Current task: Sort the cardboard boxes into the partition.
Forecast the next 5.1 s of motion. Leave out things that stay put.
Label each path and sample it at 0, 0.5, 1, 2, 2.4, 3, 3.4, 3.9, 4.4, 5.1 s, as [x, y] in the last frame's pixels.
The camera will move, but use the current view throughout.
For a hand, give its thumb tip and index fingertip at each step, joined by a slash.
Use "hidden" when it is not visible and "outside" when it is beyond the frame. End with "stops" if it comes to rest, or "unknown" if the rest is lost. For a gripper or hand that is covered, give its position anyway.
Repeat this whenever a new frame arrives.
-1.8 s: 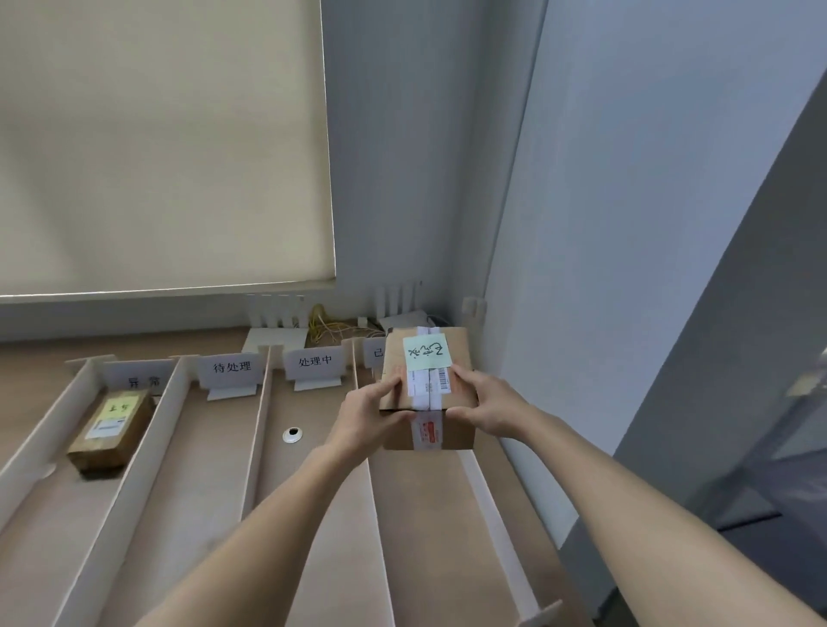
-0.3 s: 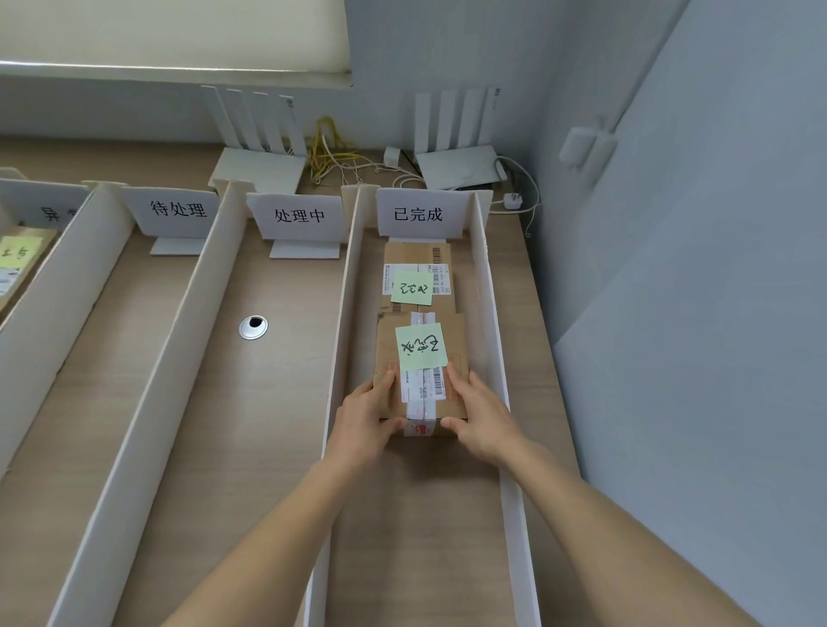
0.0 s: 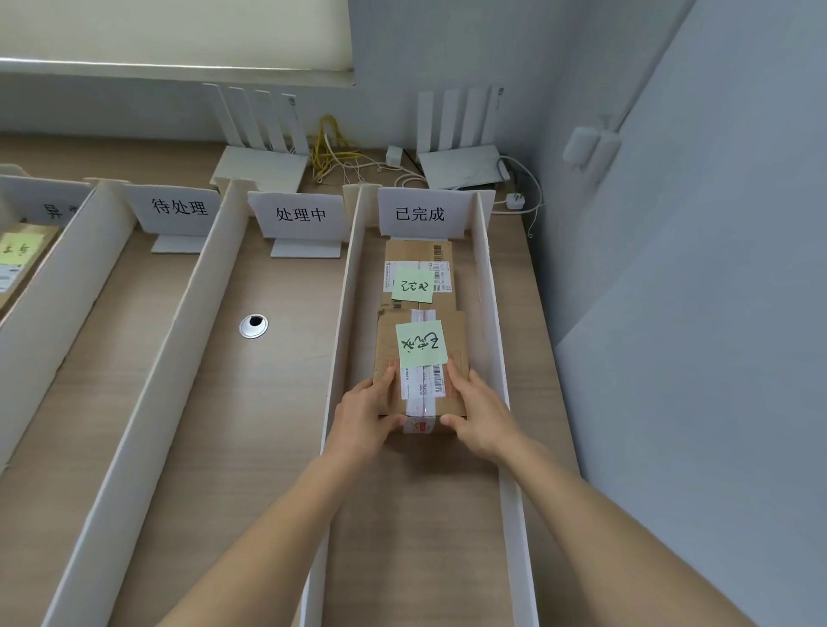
large cardboard box with green note and white tape: [421, 368] [411, 383] stops
left hand: [403, 418]/[389, 363] [370, 384]/[355, 329] outside unknown
right hand: [442, 418]/[449, 357] [437, 387]/[441, 330] outside unknown

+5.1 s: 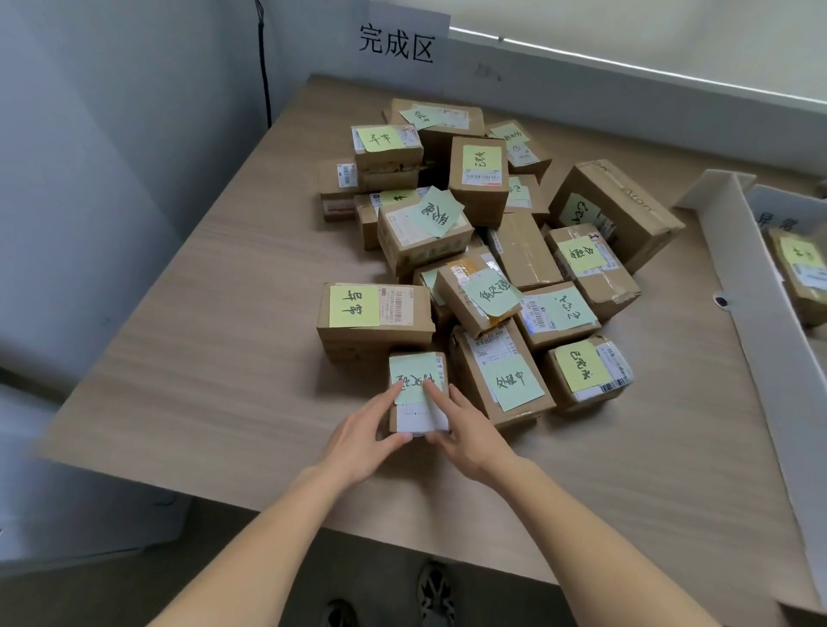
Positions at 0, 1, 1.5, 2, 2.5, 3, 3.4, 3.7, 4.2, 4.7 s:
small cardboard box with green note and white label: [419, 393] [552, 197] hidden hidden hidden hidden outside outside outside outside
left hand: [410, 434]/[400, 378] [551, 253]/[535, 141] unknown
right hand: [430, 432]/[426, 377] [580, 275]/[597, 149] unknown

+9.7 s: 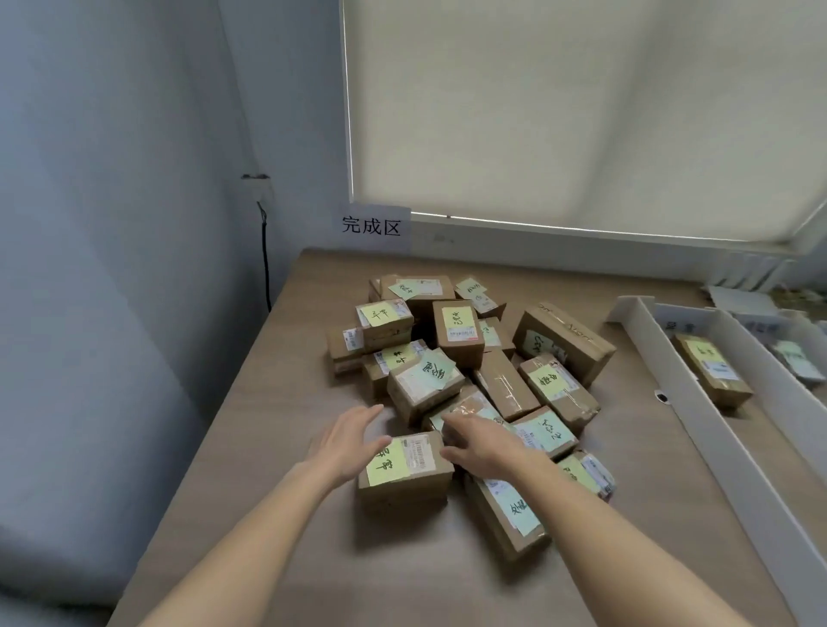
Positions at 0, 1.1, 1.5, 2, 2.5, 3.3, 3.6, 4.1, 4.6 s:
oblong cardboard box with yellow 异常 note: [404, 469] [404, 478] [406, 479] [402, 476] [624, 388] outside outside outside outside
left hand: [390, 436]/[380, 402] [394, 523]/[388, 477] [402, 525]/[397, 474] [395, 527]/[393, 473] [648, 475]/[626, 381] unknown
right hand: [442, 448]/[441, 412] [407, 521]/[422, 474] [411, 527]/[420, 472] [412, 522]/[420, 466] [665, 483]/[682, 382] outside outside outside outside

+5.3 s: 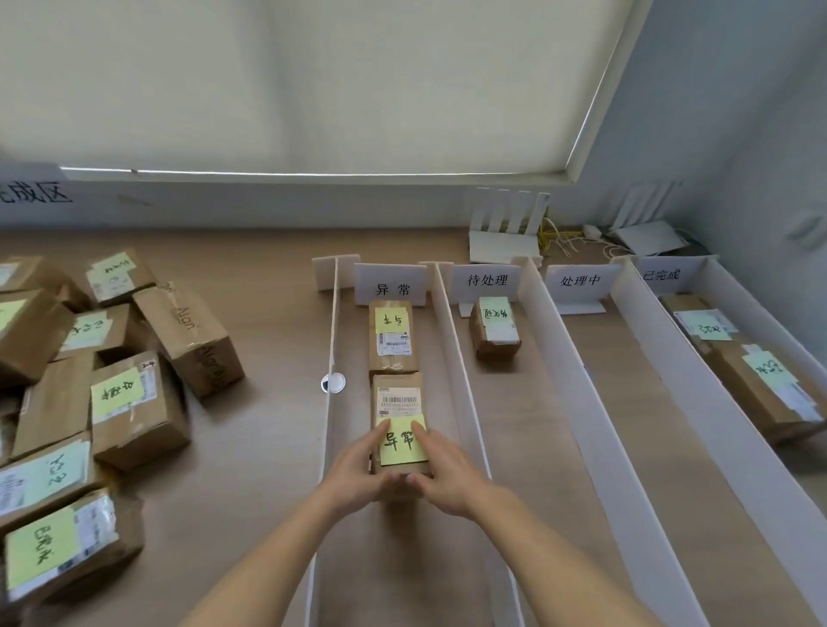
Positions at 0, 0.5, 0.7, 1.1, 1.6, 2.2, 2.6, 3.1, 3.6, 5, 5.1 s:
small cardboard box with yellow 已完成 note: [67, 549] [67, 549] [67, 549] [67, 549] [67, 549] [67, 549] [67, 549] [67, 549] [72, 543] [100, 554] [88, 532]
left hand: [404, 474]/[387, 421] [393, 460]/[385, 413] [394, 455]/[386, 408] [395, 451]/[385, 407] [282, 414]/[255, 366] outside outside outside outside outside/[20, 563] outside
right hand: [407, 472]/[416, 416] [405, 455]/[411, 406] [406, 452]/[410, 403] [405, 452]/[409, 403] [343, 412]/[341, 356] outside outside outside [33, 590]/[62, 531] [53, 624]/[84, 537] [32, 610]/[56, 522]

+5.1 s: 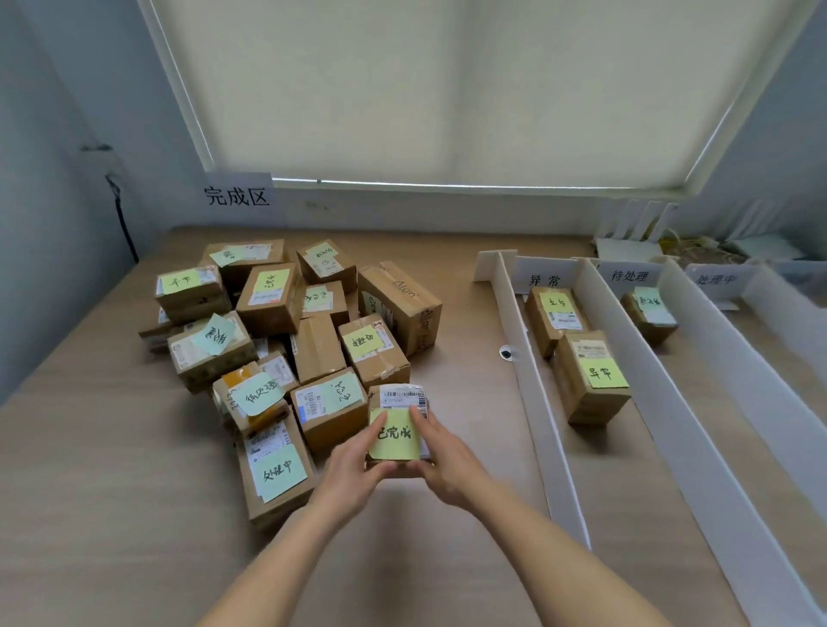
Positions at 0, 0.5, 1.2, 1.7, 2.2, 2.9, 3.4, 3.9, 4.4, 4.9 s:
small cardboard box with yellow 已完成 note: [398, 425] [595, 356] hidden hidden hidden outside outside outside outside outside
left hand: [394, 462]/[384, 409] [597, 455]/[578, 319] unknown
right hand: [413, 457]/[414, 402] [652, 447]/[675, 306] unknown

